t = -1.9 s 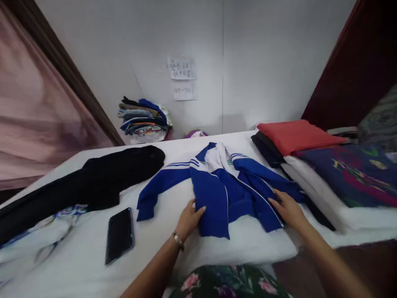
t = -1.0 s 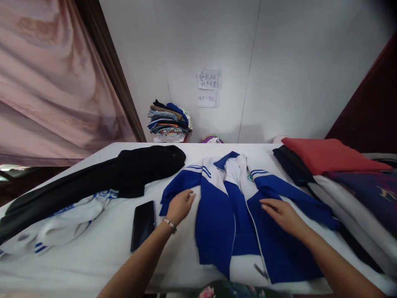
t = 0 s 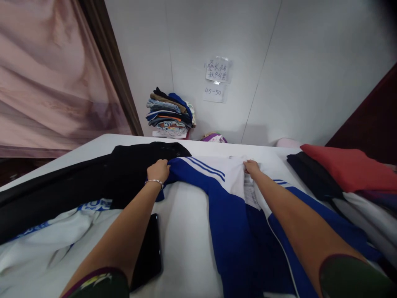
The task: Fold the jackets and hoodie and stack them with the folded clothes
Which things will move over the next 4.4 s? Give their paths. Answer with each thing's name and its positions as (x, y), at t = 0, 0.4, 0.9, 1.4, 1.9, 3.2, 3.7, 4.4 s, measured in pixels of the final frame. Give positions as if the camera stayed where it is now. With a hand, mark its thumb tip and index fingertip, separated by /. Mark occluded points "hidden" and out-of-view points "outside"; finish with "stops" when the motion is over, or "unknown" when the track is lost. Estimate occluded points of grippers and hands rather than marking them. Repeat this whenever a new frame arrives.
blue and white zip jacket: (251, 215) (253, 220) (260, 223) (262, 226) (262, 230) (254, 221) (256, 219) (260, 226)
left hand: (169, 164)/(167, 165) (192, 182)/(193, 179) (218, 228)/(213, 218) (223, 236)/(218, 227) (241, 238)/(232, 231) (231, 234)/(227, 240) (232, 240)/(222, 243) (230, 224)/(222, 224)
right hand: (241, 160)/(242, 161) (240, 170)/(239, 173) (243, 204)/(240, 198) (254, 216)/(250, 205) (264, 205)/(261, 194) unknown

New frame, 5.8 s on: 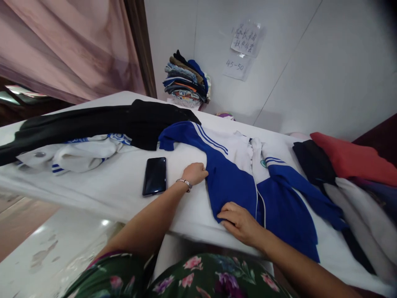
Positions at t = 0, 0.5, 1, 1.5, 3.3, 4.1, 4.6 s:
left hand: (204, 172)/(204, 174) (227, 188)/(225, 174) stops
right hand: (223, 223)/(215, 221) (239, 181)/(237, 170) (231, 159)/(234, 152) (241, 147)/(240, 146) (247, 142)/(245, 144) (314, 167)/(314, 165) (265, 186)/(263, 186)

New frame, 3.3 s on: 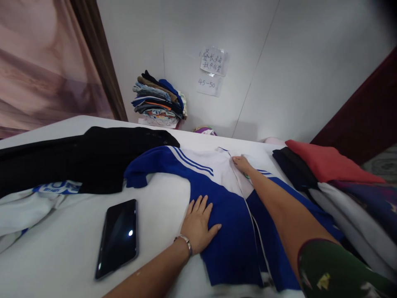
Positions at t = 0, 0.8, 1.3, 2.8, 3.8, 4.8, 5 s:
right hand: (232, 158)/(231, 160) (299, 175)/(298, 173) (261, 211)/(259, 210) (254, 219)/(258, 226) (239, 204)/(238, 190) (289, 179)/(284, 179) (291, 175)/(281, 176)

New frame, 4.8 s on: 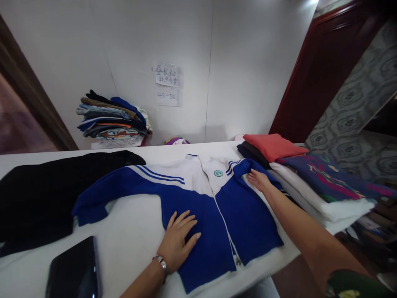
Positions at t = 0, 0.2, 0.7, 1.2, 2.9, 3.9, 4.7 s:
left hand: (198, 235)/(199, 223) (198, 235)/(198, 224) (196, 236)/(198, 225) (193, 229)/(196, 223) (194, 124)/(194, 122) (233, 207)/(227, 197) (244, 223)/(243, 215)
right hand: (250, 168)/(248, 169) (252, 165)/(246, 168) (249, 156)/(249, 156) (227, 197)/(218, 192) (226, 229)/(214, 219) (236, 206)/(230, 190) (205, 169)/(209, 163)

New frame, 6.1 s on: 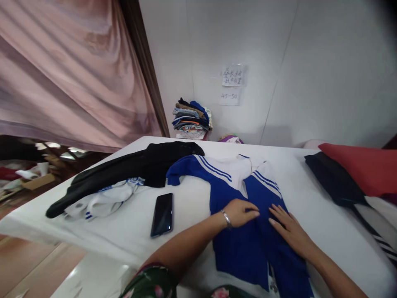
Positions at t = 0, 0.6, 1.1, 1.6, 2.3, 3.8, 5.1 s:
blue and white zip jacket: (249, 214) (247, 210) (245, 210) (244, 213) (246, 218) (263, 219) (259, 214)
left hand: (256, 212)/(258, 210) (178, 169)/(171, 166) (166, 171)/(165, 168) (177, 141)/(184, 130) (212, 173)/(205, 162) (235, 191)/(237, 197) (245, 223)/(240, 224)
right hand: (270, 222)/(265, 209) (269, 235)/(263, 217) (270, 235)/(263, 218) (258, 203)/(252, 194) (236, 146)/(235, 147) (269, 209)/(255, 206) (231, 176)/(233, 172)

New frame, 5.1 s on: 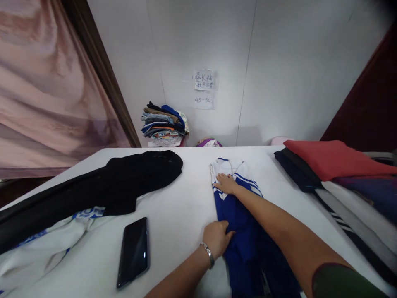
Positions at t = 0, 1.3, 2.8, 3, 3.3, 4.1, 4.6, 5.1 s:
blue and white zip jacket: (245, 219) (249, 220) (243, 187) (240, 188) (239, 189) (241, 207) stops
left hand: (233, 233)/(229, 236) (227, 237)/(237, 231) (222, 173)/(226, 181) (223, 178)/(220, 183) (222, 186)/(219, 184) (223, 185)/(218, 192) (216, 186)/(216, 191) (216, 186)/(216, 192)
right hand: (213, 184)/(215, 178) (303, 269)/(284, 241) (259, 176)/(254, 179) unknown

